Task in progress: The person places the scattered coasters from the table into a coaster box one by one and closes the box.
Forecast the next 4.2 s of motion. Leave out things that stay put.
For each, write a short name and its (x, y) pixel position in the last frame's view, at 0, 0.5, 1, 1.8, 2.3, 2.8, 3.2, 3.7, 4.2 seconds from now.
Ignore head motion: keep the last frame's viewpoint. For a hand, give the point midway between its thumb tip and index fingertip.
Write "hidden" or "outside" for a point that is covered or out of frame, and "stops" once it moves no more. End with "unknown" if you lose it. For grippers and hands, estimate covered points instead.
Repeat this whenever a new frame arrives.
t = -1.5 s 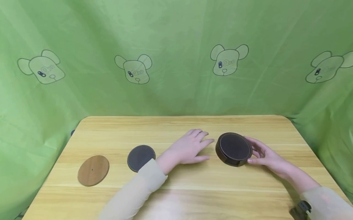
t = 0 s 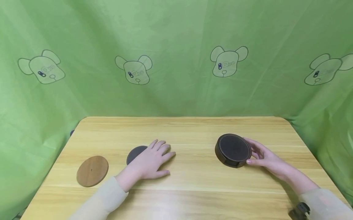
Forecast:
black round coaster: (141, 159) (141, 159) (141, 159) (141, 159) (141, 159) (141, 159) (145, 158) (154, 156) (164, 153)
left hand: (181, 161) (171, 161) (166, 158) (161, 159) (161, 159) (161, 159) (164, 159) (173, 156) (182, 154)

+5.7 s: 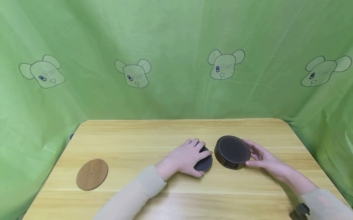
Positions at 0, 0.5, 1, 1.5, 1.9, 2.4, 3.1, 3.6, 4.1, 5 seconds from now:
black round coaster: (199, 159) (209, 159) (215, 158) (222, 154) (226, 150) (233, 149) stops
left hand: (216, 162) (226, 162) (232, 161) (239, 157) (243, 153) (251, 152) (251, 153) (250, 153) (245, 152) (224, 146)

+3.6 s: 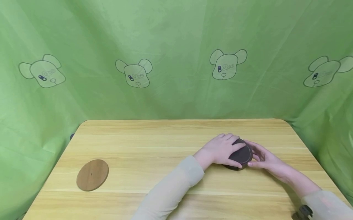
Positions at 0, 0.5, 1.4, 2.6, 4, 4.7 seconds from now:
left hand: (251, 154) (247, 153) (226, 147) (196, 155) (156, 163) (139, 162)

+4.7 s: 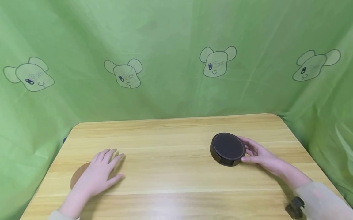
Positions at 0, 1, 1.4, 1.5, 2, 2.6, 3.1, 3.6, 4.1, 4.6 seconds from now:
round wooden lid: (86, 178) (86, 178) (86, 178) (86, 178) (87, 178) (89, 177) (98, 173) (114, 166) (129, 162) (142, 160)
left hand: (134, 163) (107, 169) (105, 172) (106, 172) (107, 172) (109, 172) (117, 168) (131, 163) (145, 160) (159, 159)

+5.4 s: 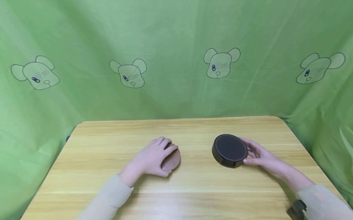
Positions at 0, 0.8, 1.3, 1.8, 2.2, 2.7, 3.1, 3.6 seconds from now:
round wooden lid: (167, 157) (188, 157) (198, 157) (208, 153) (214, 150) (224, 147) (229, 146) (231, 147)
left hand: (183, 158) (203, 158) (213, 158) (222, 155) (229, 152) (239, 149) (245, 148) (247, 148)

